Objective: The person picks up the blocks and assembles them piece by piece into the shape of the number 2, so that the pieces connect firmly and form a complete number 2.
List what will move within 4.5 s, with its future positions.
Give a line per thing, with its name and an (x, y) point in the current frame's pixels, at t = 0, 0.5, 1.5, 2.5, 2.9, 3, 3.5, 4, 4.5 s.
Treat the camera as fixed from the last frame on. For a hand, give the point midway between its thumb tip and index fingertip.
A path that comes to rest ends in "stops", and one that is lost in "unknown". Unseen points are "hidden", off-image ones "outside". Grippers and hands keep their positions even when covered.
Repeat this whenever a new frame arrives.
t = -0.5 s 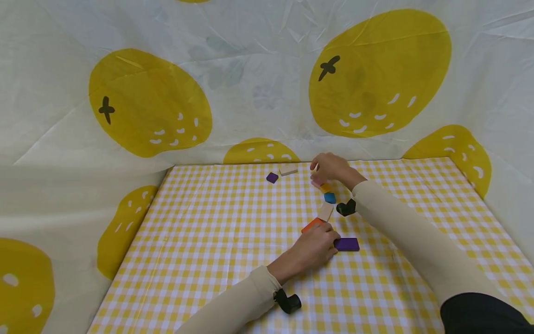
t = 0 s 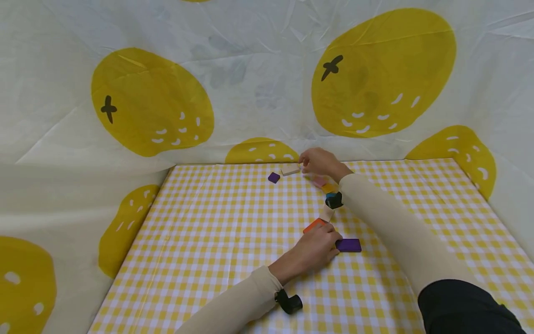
plain wooden rectangular block: (290, 170) (290, 169) (290, 172) (299, 177) (301, 177) stops
right hand: (306, 168) (302, 166) (299, 172) (309, 178) stops

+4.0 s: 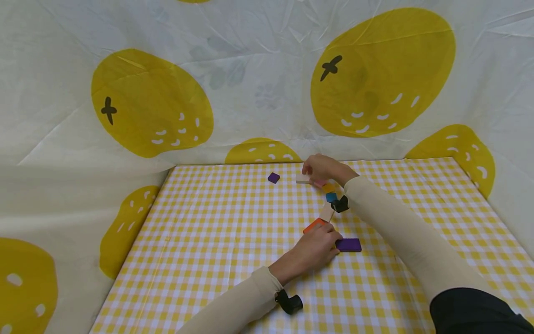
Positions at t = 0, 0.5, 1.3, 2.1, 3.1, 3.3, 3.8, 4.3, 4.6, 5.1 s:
small purple square block: (274, 177) (274, 177) (274, 177) (274, 177) (277, 179) (280, 179) (285, 179) (289, 180) (289, 180) hidden
right hand: (313, 179) (313, 179) (300, 175) (281, 174) (284, 179) (287, 179) (292, 179) stops

